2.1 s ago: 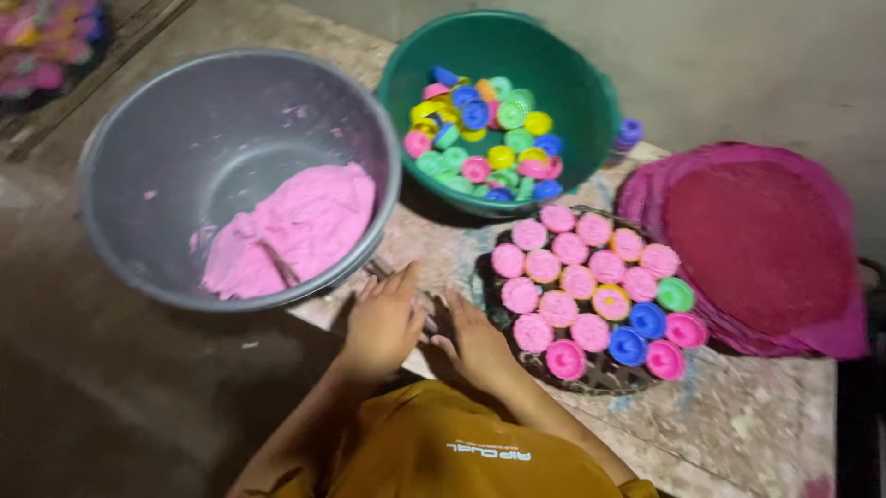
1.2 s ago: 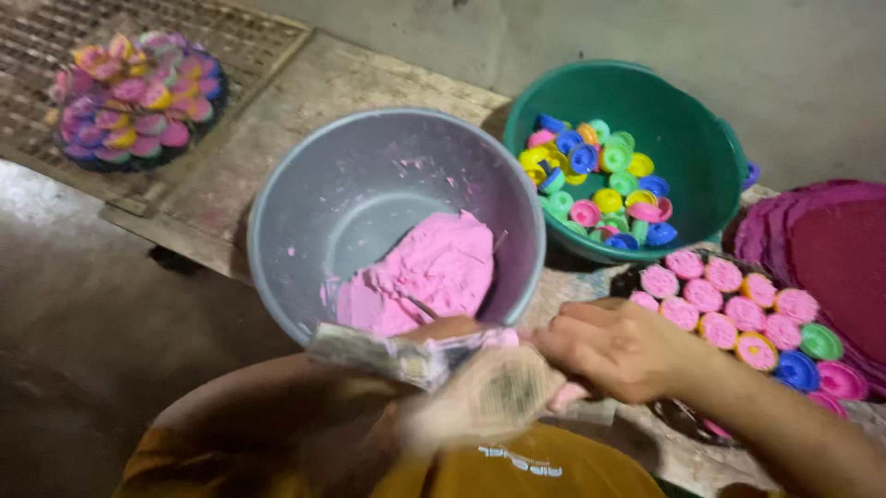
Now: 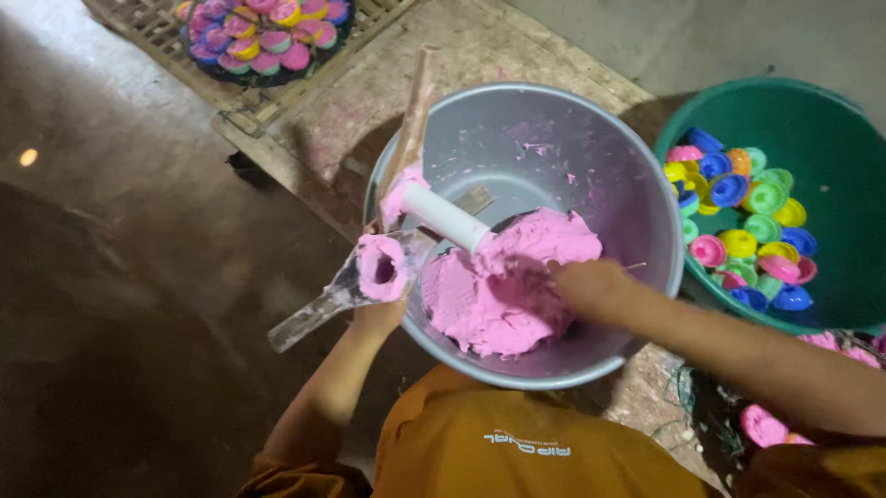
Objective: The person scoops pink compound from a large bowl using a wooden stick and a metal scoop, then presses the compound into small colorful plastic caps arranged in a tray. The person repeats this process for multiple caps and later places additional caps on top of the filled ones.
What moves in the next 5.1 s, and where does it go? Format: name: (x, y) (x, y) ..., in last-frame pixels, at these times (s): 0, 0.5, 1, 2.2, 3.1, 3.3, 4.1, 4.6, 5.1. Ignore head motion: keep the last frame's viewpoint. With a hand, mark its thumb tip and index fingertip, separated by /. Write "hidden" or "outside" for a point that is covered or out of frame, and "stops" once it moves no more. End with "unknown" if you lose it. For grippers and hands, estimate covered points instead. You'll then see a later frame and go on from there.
wooden lever press with brass nozzle: (393, 238) (346, 234) (336, 218) (489, 269) (458, 262) (483, 271) (416, 202) (436, 215) (483, 207)
wooden-handled spatula: (533, 270) (515, 287) (492, 309) (509, 307) (555, 313) (501, 298) (472, 302) (486, 292) hidden
left hand: (408, 267)/(407, 256) (375, 263)/(367, 244) (367, 253)/(353, 221) (507, 305)/(503, 246) (473, 296)/(471, 239) (491, 311)/(496, 251) (444, 233)/(424, 183) (454, 233)/(407, 161) (477, 277)/(484, 258)
right hand: (555, 290)/(554, 273) (452, 274)/(467, 265) (519, 319)/(480, 301) (564, 349)/(558, 322) (686, 402)/(643, 334) (555, 347)/(555, 326) (518, 352)/(507, 309) (512, 354)/(506, 310) (599, 333)/(614, 268)

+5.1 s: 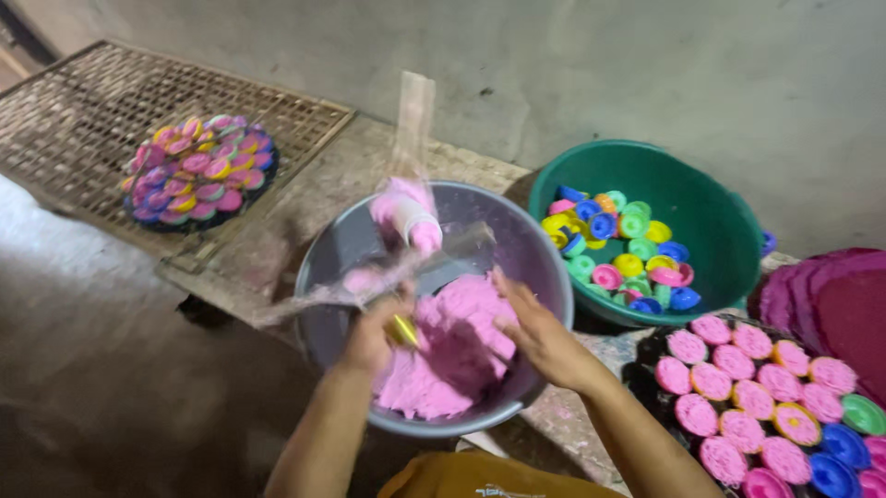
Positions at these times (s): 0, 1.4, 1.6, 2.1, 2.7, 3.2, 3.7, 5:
wooden lever press with brass nozzle: (399, 249) outside outside outside outside outside outside outside
left hand: (406, 304)/(410, 289) outside outside (876, 379)/outside (784, 352)/(805, 352) (780, 350)/(800, 352) (783, 341)/(804, 344) (878, 415)/(846, 376)
right hand: (503, 316)/(499, 266) outside outside outside outside outside outside outside

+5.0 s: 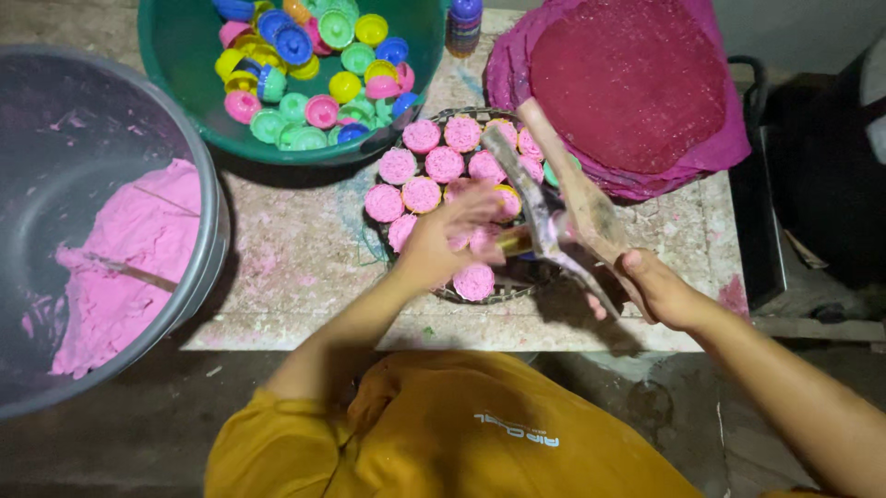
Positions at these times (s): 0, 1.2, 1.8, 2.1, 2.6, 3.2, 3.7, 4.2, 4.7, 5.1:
wooden lever press with brass nozzle: (568, 224) (535, 200) (551, 198) (551, 173) (544, 174) (547, 155) (586, 148) (626, 211) (573, 231) (557, 227)
left hand: (488, 225)/(486, 183) (477, 173)/(500, 185) (467, 130)/(503, 117) (461, 87)/(474, 113) (465, 99)/(470, 115) (460, 71)/(482, 87) (491, 203)/(499, 160) (530, 253)/(533, 248) (490, 142)/(503, 169) (486, 147)/(490, 174)
right hand: (626, 257)/(578, 268) (582, 221)/(583, 261) (610, 207)/(582, 249) (591, 188)/(587, 221) (580, 184)/(588, 222) (583, 175)/(586, 206) (623, 176)/(607, 212) (684, 245)/(638, 284) (617, 244)/(622, 287) (596, 243)/(608, 261)

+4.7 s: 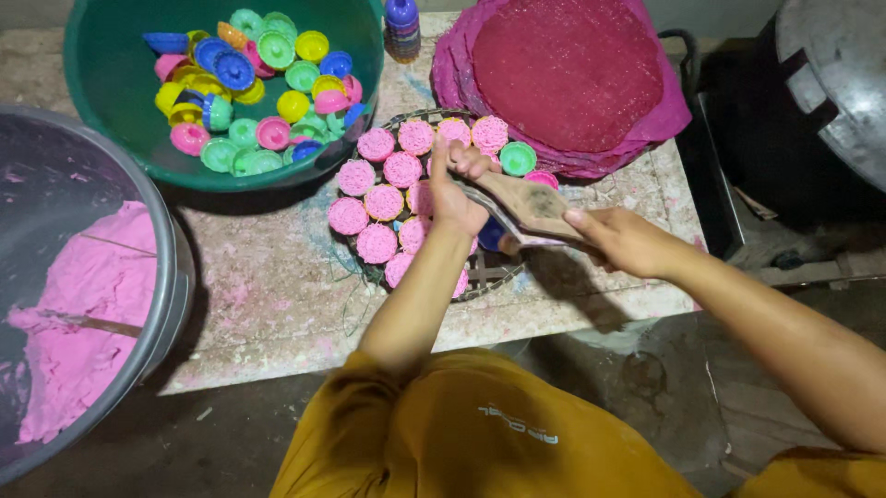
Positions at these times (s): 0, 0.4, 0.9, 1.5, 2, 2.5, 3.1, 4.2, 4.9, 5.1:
wooden lever press with brass nozzle: (529, 210) (514, 209) (508, 208) (537, 182) (535, 188) (262, 456) outside outside outside outside
wooden-handled spatula: (83, 321) (83, 321) (83, 321) (83, 321) (83, 321) (83, 321) hidden hidden outside outside
left hand: (436, 135)/(453, 160) (434, 140)/(442, 167) (435, 138)/(438, 162) (476, 162)/(496, 175) (479, 240)/(487, 187) (253, 463)/(259, 446) outside outside outside outside
right hand: (572, 217)/(585, 258) (551, 218)/(567, 235) (547, 217)/(560, 226) (578, 200)/(587, 228) (565, 248)/(569, 245) (283, 482)/(305, 396) outside outside outside outside

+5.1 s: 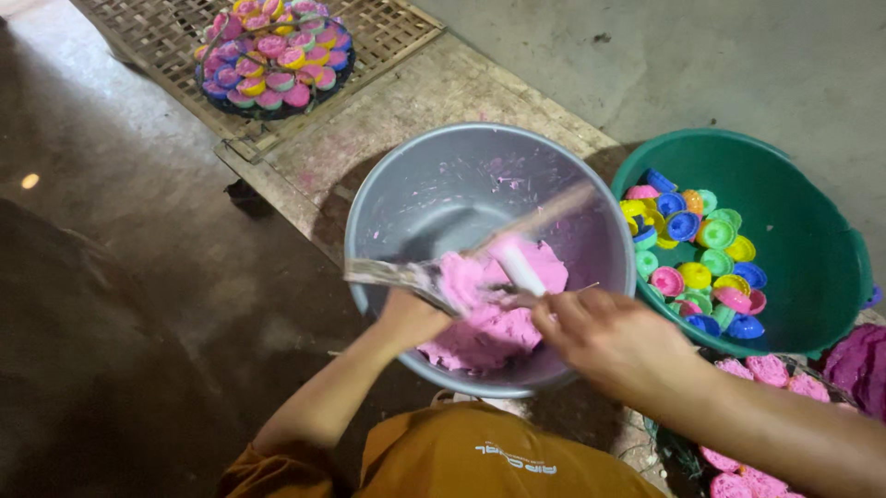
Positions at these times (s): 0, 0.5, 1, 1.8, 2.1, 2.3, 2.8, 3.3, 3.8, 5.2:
wooden lever press with brass nozzle: (457, 273) (431, 207) (435, 204) (447, 235) (479, 258) (464, 292) (470, 264) (443, 250) (441, 216) (762, 493)
wooden-handled spatula: (515, 297) (485, 305) (482, 303) (529, 284) (527, 262) (527, 326) (546, 297) (489, 253) (495, 265) (511, 331)
left hand: (464, 294)/(461, 275) (442, 236)/(425, 184) (441, 237)/(401, 168) (449, 249)/(420, 180) (473, 280)/(478, 236) (473, 313)/(480, 276) (478, 301)/(486, 263) (467, 266)/(462, 222) (451, 251)/(437, 205) (698, 490)/(691, 455)
right hand: (580, 350)/(541, 311) (522, 338)/(505, 301) (514, 330)/(504, 298) (554, 303)/(535, 286) (537, 292)/(532, 287) (512, 344)/(493, 308) (527, 312)/(524, 294) (533, 313)/(516, 259) (510, 300)/(506, 274) outside

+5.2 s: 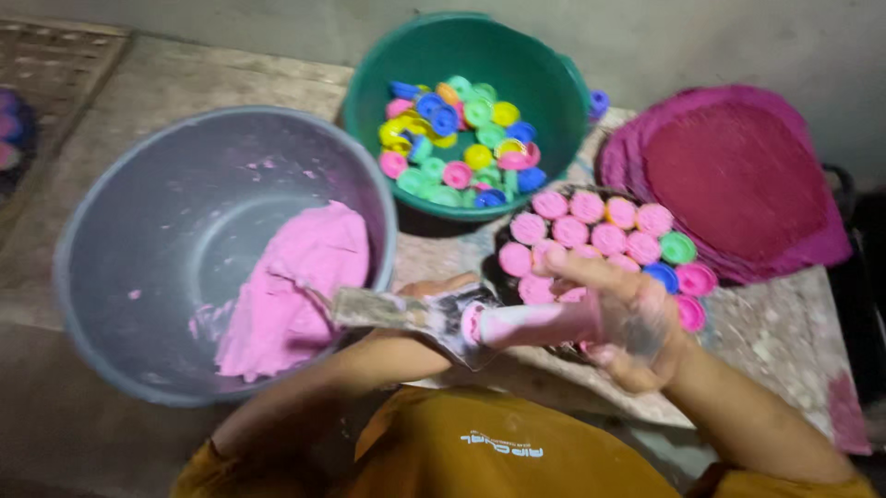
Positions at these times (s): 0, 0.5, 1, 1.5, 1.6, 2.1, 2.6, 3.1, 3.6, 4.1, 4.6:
wooden lever press with brass nozzle: (512, 321) (612, 332) (793, 320) (885, 416) outside outside outside (865, 393) (710, 340) (617, 339) (575, 319)
round woven tray of caps: (598, 266) (598, 266) (598, 266) (598, 266) (598, 266) (598, 266) (574, 276) (578, 295) (602, 290) stops
pink plastic cap: hidden (574, 160) (532, 152) (608, 199) (632, 297) (627, 353) (531, 341) stops
left hand: (490, 344)/(477, 318) (589, 347)/(607, 313) (518, 170)/(514, 141) (578, 189)/(591, 180) (607, 291)/(606, 275) (625, 345)/(620, 325) (511, 338)/(485, 310) (490, 274)/(487, 249) (523, 258)/(512, 224) (522, 287)/(541, 255) (479, 254)/(493, 253)
right hand: (582, 359)/(568, 299) (675, 399)/(672, 294) (708, 384)/(704, 336) (776, 443)/(793, 392) (781, 450)/(796, 398) (808, 472)/(819, 417) (819, 445)/(822, 392) (783, 439)/(786, 385) (761, 431)/(693, 374) (684, 357)/(633, 371) (629, 339)/(646, 382)

